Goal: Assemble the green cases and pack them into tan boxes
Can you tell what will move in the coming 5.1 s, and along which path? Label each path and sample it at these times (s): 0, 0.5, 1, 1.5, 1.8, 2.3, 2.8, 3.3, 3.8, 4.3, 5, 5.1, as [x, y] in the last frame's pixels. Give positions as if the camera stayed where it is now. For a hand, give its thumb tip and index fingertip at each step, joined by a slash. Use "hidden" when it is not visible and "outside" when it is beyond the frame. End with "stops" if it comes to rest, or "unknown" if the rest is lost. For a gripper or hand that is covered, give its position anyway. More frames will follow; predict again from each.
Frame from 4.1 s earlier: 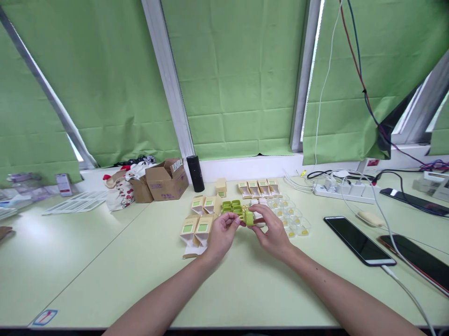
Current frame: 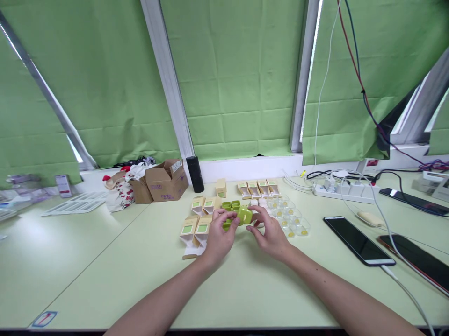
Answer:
green case lid with gold ring: [245, 217] [246, 215] [245, 209] [239, 214] [238, 215] [237, 215] [235, 215] [237, 214] [238, 215] [238, 215] stops
white cube insert: hidden hidden [259, 222] [259, 222] [259, 222] [257, 220] [255, 209] [255, 212] [256, 216] [253, 212] [250, 216] [251, 216]
left hand: [239, 217]/[239, 216] [246, 225]/[243, 204] [245, 218]/[244, 202] [245, 223]/[234, 208] [245, 225]/[235, 209] [243, 224]/[233, 209] [242, 221]/[231, 208] [243, 222]/[233, 209] [244, 223]/[234, 209] [243, 221]/[235, 208] [245, 225]/[240, 210] [245, 226]/[241, 210]
right hand: [249, 227]/[248, 210] [251, 224]/[248, 210] [265, 207]/[260, 202] [265, 226]/[259, 219] [262, 228]/[259, 220] [262, 223]/[258, 218] [258, 209]/[254, 208] [258, 214]/[257, 207] [252, 222]/[253, 211] [254, 217]/[250, 206] [250, 217]/[250, 213] [250, 218]/[249, 214]

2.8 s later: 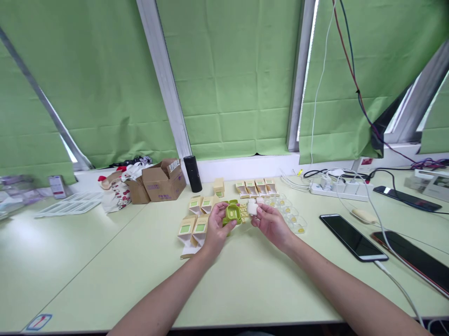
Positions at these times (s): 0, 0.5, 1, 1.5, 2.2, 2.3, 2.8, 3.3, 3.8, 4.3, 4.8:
green case lid with gold ring: [233, 214] [234, 213] [235, 214] [236, 214] [238, 216] [239, 216] [240, 217] stops
white cube insert: [253, 208] [253, 211] [253, 214] [251, 211] [247, 215] stops
left hand: [239, 221]/[229, 207] [240, 221]/[230, 208] [242, 222]/[232, 208] [240, 221]/[232, 207] [242, 224]/[238, 209] [243, 225]/[238, 209] stops
right hand: [256, 208]/[251, 207] [255, 212]/[254, 206] [249, 220]/[250, 210] [251, 216]/[248, 205] [247, 216]/[247, 212] [247, 217]/[247, 213] [247, 217]/[247, 215] [248, 217]/[246, 216] [247, 217]/[246, 217] [247, 216]/[243, 212] [247, 215]/[244, 211]

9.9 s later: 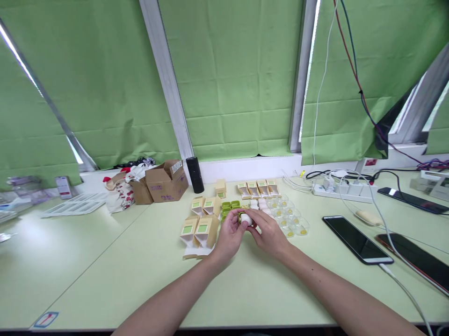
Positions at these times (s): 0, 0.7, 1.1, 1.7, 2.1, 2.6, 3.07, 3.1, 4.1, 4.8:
green case lid with gold ring: [241, 217] [241, 217] [241, 217] [244, 215] [246, 213] [246, 214] [245, 218] [245, 218] [241, 212] [236, 207]
white cube insert: [246, 219] [245, 220] [245, 219] [244, 216] hidden hidden hidden hidden [246, 216] [240, 211]
left hand: [250, 220]/[246, 212] [250, 220]/[246, 212] [249, 220]/[246, 212] [247, 218]/[244, 208] [242, 215]/[238, 207] [239, 221]/[246, 208] [241, 222]/[246, 209] [242, 223]/[246, 209] [244, 214]/[241, 213] [234, 207]/[233, 222]
right hand: [249, 224]/[241, 210] [248, 224]/[242, 209] [249, 224]/[242, 210] [250, 223]/[248, 207] [252, 214]/[252, 202] [251, 212]/[249, 209] [251, 212]/[248, 213] [251, 212]/[248, 214] [252, 214]/[249, 218] [288, 227]/[282, 226]

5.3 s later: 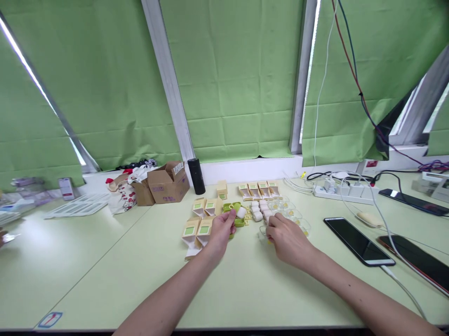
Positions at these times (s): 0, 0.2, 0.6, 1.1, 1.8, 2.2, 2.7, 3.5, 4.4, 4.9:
green case lid with gold ring: [237, 208] [236, 208] [234, 207] [230, 204] [234, 197] [234, 203] [236, 204] [242, 208] [244, 211] [245, 212]
white cube insert: [241, 213] [240, 213] [238, 210] [234, 207] [239, 199] [239, 206] [240, 208] [246, 211] hidden hidden
clear plastic case base: [265, 234] [253, 234] [253, 236] [253, 208] [251, 213] stops
left hand: [236, 208]/[236, 222] [235, 208]/[236, 222] [232, 207]/[233, 221] [228, 205]/[230, 215] [235, 196]/[237, 201] [235, 202]/[236, 207] [236, 204]/[237, 207] [244, 207]/[243, 209] [246, 210]/[243, 207] [245, 209]/[242, 205]
right hand: [279, 238]/[272, 242] [267, 239]/[259, 240] [262, 241]/[252, 228] [257, 202]/[254, 201] [254, 209]/[253, 203] [247, 224]/[250, 207] [253, 210]/[254, 207] [251, 213]/[253, 209] [248, 217]/[248, 205] [246, 220]/[247, 205]

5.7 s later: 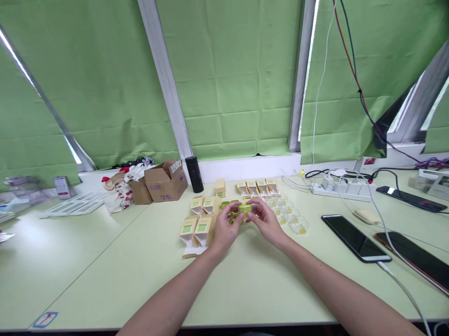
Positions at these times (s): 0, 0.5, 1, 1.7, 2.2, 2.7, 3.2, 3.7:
green case lid with gold ring: [245, 209] [244, 207] [250, 205] [246, 205] [244, 209] [244, 209] [246, 213] [253, 225]
clear plastic case base: [246, 205] [250, 208] [253, 209] [251, 209] [247, 206] [248, 209] [248, 217] [254, 233]
left hand: [245, 213]/[242, 205] [240, 209]/[238, 200] [241, 212]/[241, 205] [242, 211]/[239, 203] [247, 214]/[240, 200] [249, 217]/[242, 202] [248, 220]/[244, 207] [255, 235]/[254, 221]
right hand: [247, 213]/[247, 205] [253, 208]/[250, 201] [255, 207]/[253, 201] [255, 206]/[253, 200] [248, 213]/[254, 198] [249, 214]/[255, 198] [267, 198]/[268, 194] [267, 199]/[265, 198]

